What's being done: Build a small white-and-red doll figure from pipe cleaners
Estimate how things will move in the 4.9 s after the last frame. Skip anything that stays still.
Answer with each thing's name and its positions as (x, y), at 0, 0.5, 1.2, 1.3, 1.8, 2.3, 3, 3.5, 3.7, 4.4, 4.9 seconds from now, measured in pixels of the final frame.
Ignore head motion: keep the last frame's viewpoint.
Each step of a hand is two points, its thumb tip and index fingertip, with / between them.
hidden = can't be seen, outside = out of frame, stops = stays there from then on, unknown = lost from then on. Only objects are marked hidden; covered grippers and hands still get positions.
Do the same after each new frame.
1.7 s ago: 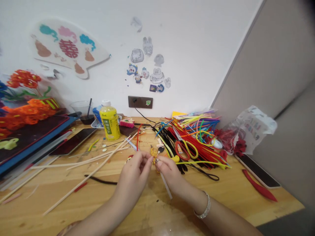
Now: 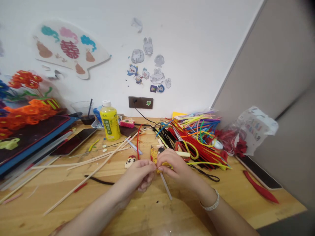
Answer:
white-and-red pipe cleaner doll head: (130, 162) (130, 162) (130, 162) (130, 162) (130, 162) (130, 162) (130, 162) (131, 164) (136, 163) (147, 164) (147, 164)
left hand: (160, 165)/(153, 174) (166, 164)/(160, 169) (162, 168)/(160, 176) (162, 169)/(160, 176) (159, 172)/(159, 180) (158, 174)/(159, 181) (158, 168)/(159, 174) (131, 171)/(135, 159) (141, 167)/(141, 158) (154, 172)/(148, 157) (153, 171)/(149, 158)
right hand: (157, 169)/(157, 171) (163, 164)/(163, 167) (165, 168)/(164, 171) (165, 169)/(165, 172) (166, 172)/(165, 174) (166, 174)/(166, 176) (163, 170)/(164, 172) (155, 164)/(157, 168) (149, 170)/(150, 173) (150, 172)/(150, 174) (150, 173)/(150, 176)

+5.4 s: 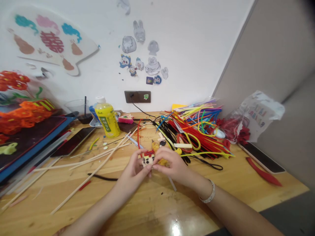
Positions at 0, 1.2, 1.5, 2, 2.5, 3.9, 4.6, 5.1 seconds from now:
right hand: (153, 166)/(154, 167) (153, 165)/(154, 167) (153, 166)/(156, 167) (154, 164)/(154, 165) (154, 165)/(154, 168) (156, 166)/(154, 167) (158, 172)/(154, 171) (158, 173)/(154, 172)

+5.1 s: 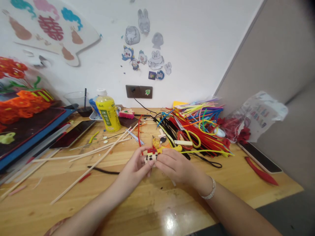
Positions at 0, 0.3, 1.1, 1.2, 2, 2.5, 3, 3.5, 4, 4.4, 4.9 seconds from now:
right hand: (160, 168)/(155, 167) (161, 161)/(157, 162) (154, 159)/(158, 159) (154, 159)/(158, 158) (157, 156)/(158, 157) (158, 162)/(153, 161) (156, 164)/(153, 165) (158, 165)/(154, 167) (158, 167)/(154, 168) (157, 167)/(153, 167) (156, 164)/(154, 165)

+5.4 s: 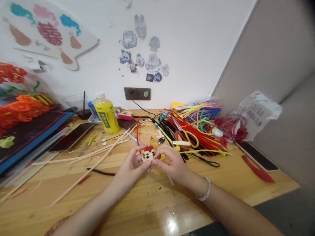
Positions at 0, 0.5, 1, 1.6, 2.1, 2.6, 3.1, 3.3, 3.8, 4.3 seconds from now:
left hand: (154, 160)/(148, 148) (154, 160)/(148, 149) (154, 160)/(150, 150) (153, 162)/(148, 149) (155, 165)/(148, 149) (155, 165)/(147, 149) (154, 165)/(147, 150) (154, 164)/(146, 150) (154, 164)/(147, 150) (150, 159)/(142, 147)
right hand: (154, 160)/(155, 162) (155, 161)/(153, 164) (155, 161)/(154, 164) (154, 161)/(153, 164) (153, 161)/(153, 165) (153, 161)/(153, 165) (152, 162)/(152, 164) (152, 162)/(152, 165) (152, 161)/(152, 164) (151, 168)/(153, 169)

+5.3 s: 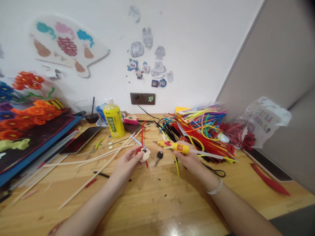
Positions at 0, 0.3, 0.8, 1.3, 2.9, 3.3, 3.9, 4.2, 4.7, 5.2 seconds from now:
yellow hot glue gun: (174, 147) (172, 151) (171, 153) stops
right hand: (172, 150)/(172, 152) (172, 154)/(172, 155) (170, 156)/(172, 156) (170, 155)/(172, 158) (170, 155)/(172, 158) (171, 154)/(172, 156) (168, 155)/(173, 156) (174, 153)/(173, 150) (160, 181)/(160, 179) (157, 177)/(159, 179)

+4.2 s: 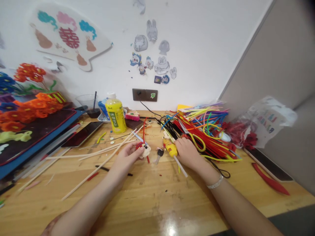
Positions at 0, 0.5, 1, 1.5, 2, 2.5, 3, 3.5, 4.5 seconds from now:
white-and-red pipe cleaner doll head: (145, 151) (145, 151) (146, 152) (147, 153) (153, 167) (156, 178) (156, 182) (156, 184) (154, 175)
left hand: (147, 146)/(145, 143) (149, 148)/(146, 144) (149, 148)/(147, 145) (150, 150)/(147, 147) (156, 161)/(158, 158) (158, 174)/(163, 166) (158, 181)/(166, 172) (158, 185)/(167, 176) (159, 171)/(160, 167)
right hand: (175, 150)/(174, 147) (161, 177)/(161, 175) (158, 173)/(160, 175) (160, 173)/(161, 175) (167, 156)/(166, 158) (171, 165)/(165, 165) (166, 167)/(164, 168) (162, 167)/(164, 169) (159, 177)/(159, 182)

